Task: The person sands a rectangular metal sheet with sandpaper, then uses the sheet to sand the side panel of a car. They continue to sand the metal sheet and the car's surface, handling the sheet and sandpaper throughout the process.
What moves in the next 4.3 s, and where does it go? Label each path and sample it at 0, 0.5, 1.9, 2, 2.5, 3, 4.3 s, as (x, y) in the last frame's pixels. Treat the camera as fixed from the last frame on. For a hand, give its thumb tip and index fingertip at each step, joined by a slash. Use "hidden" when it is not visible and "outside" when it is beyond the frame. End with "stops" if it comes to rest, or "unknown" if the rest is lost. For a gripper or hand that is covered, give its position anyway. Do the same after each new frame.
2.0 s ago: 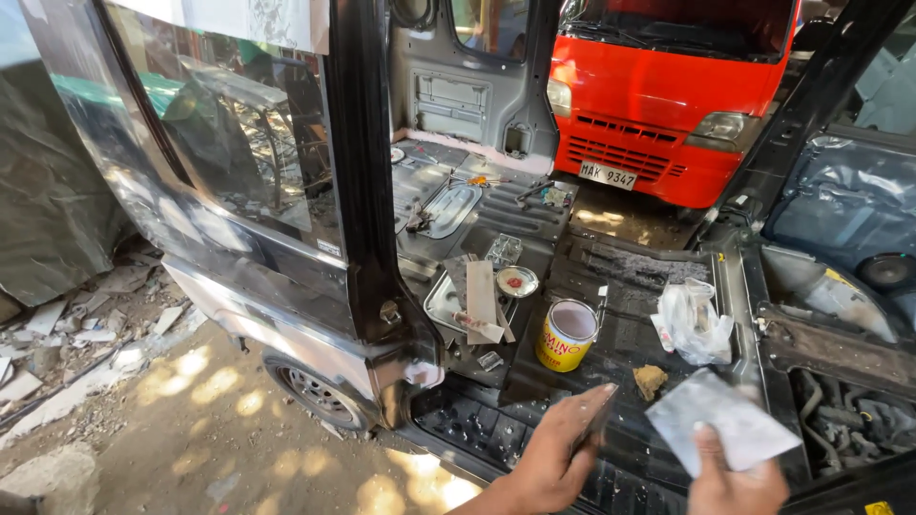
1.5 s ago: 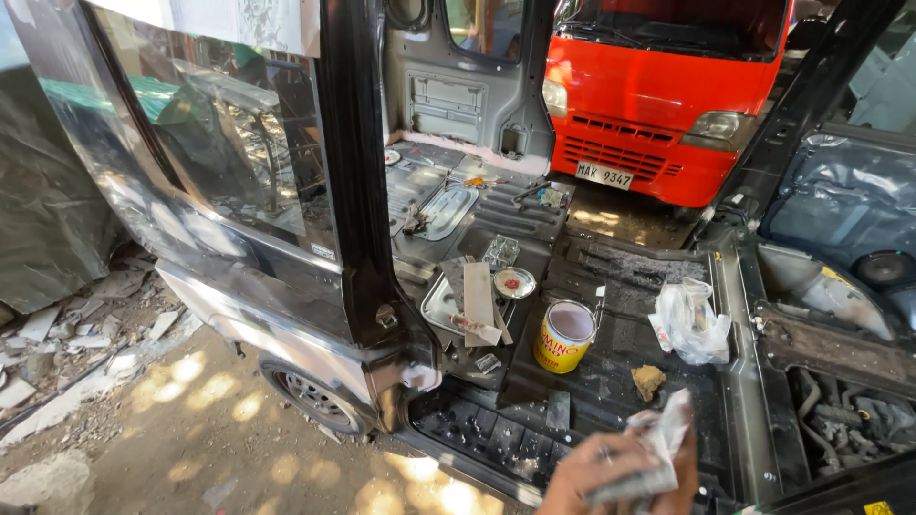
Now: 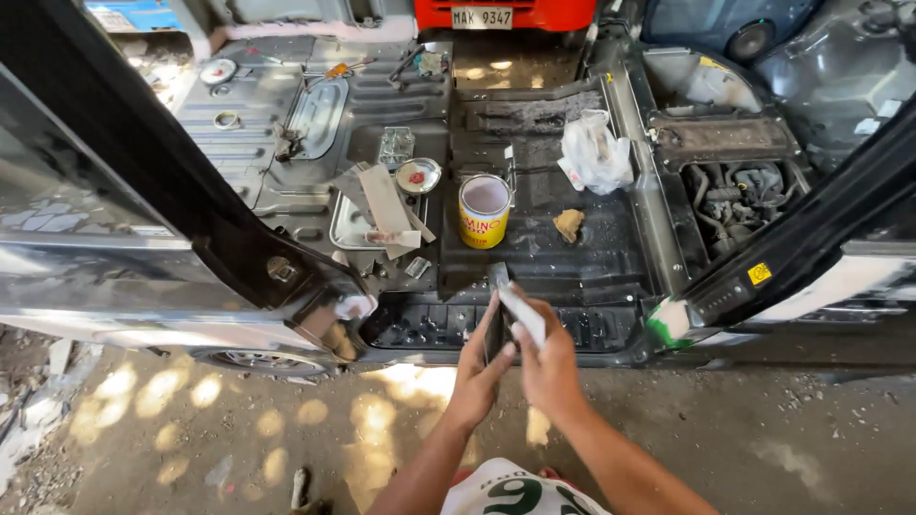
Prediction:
rectangular metal sheet with a brownish back: (497, 308) (541, 364) (524, 224) (486, 218) (488, 255) (530, 295) (529, 299)
light gray rectangular sanding sheet: (522, 315) (562, 293) (506, 341) (501, 345) (512, 342) (492, 273) (479, 288)
left hand: (502, 339)/(498, 293) (545, 347)/(562, 326) (495, 260)/(505, 275) (453, 249)/(475, 283) (455, 278)/(482, 313) (501, 296)/(533, 283) (511, 311)/(524, 312)
right hand: (515, 329)/(514, 294) (568, 304)/(552, 279) (514, 342)/(514, 289) (491, 369)/(486, 319) (515, 344)/(502, 304) (522, 348)/(541, 279) (535, 342)/(547, 318)

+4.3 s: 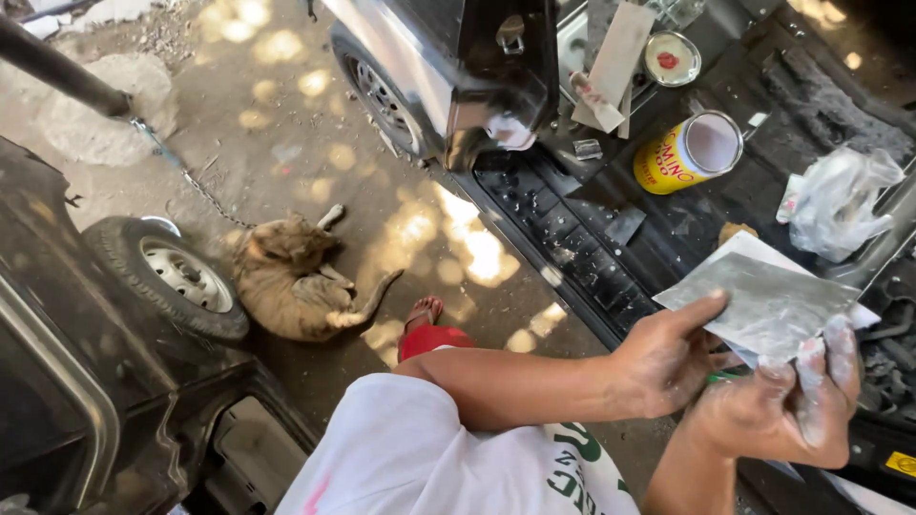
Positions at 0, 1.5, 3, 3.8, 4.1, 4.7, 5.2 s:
rectangular metal sheet with a brownish back: (759, 303) (736, 298) (819, 385) (602, 274) (467, 319) (303, 373) (317, 278)
light gray rectangular sanding sheet: (766, 257) (774, 245) (897, 339) (612, 295) (504, 244) (450, 129) (452, 203)
left hand: (725, 295)/(735, 307) (701, 302)/(719, 319) (804, 361)/(817, 379) (618, 311)/(597, 298) (411, 278)/(398, 296) (304, 366)/(310, 386) (317, 282)/(303, 259)
right hand: (782, 365)/(799, 350) (781, 370)/(819, 348) (740, 344)/(728, 329) (594, 316)/(602, 307) (506, 256)/(516, 259) (458, 140)/(461, 139) (464, 211)/(467, 211)

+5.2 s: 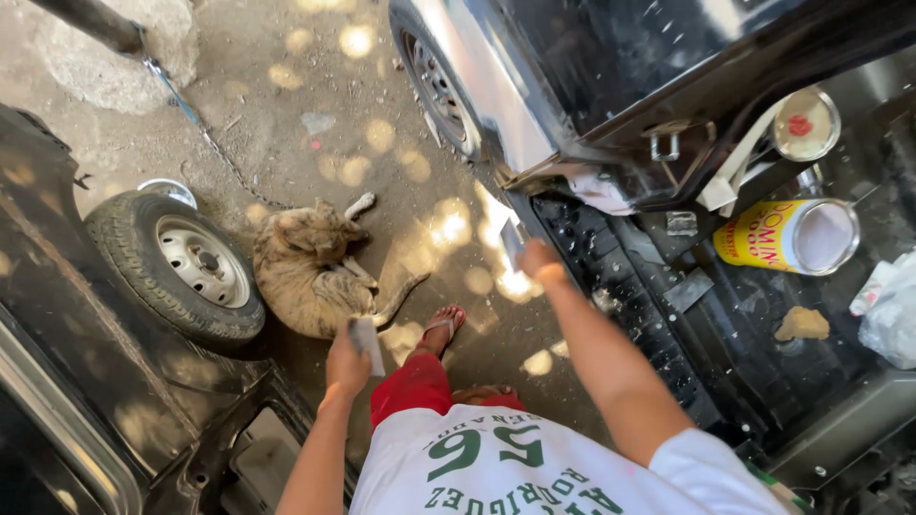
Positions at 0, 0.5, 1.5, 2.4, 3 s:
rectangular metal sheet with a brownish back: (366, 345) (521, 282) outside outside outside
light gray rectangular sanding sheet: (512, 243) (538, 323) outside outside outside
left hand: (367, 351)/(352, 318) (526, 297)/(521, 280) outside outside outside
right hand: (525, 256)/(527, 255) (532, 342)/(539, 329) outside outside outside

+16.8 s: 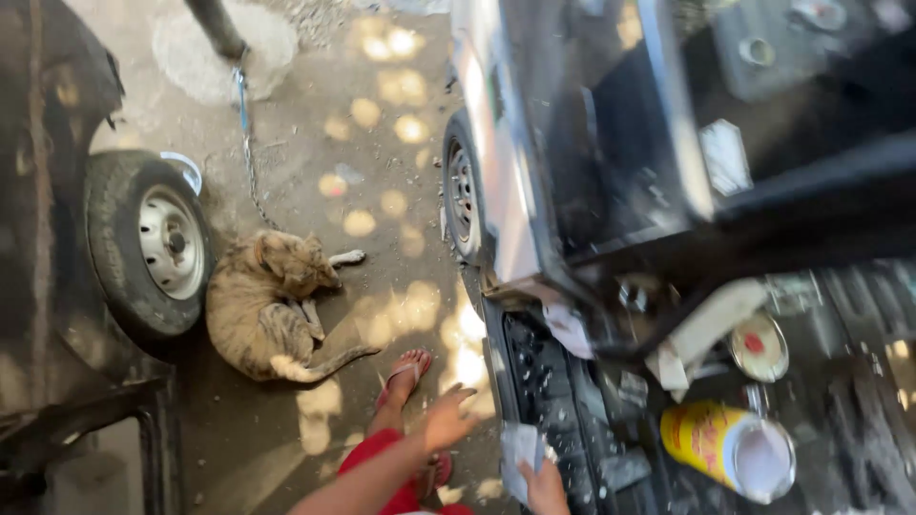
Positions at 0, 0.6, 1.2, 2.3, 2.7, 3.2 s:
rectangular metal sheet with a brownish back: hidden (631, 507) outside outside outside outside
light gray rectangular sanding sheet: (521, 458) outside outside outside outside outside
left hand: (483, 406)/(476, 381) outside/(640, 447) (648, 506)/(739, 478) outside outside outside
right hand: (519, 453)/(522, 442) outside/(627, 514) outside outside outside outside

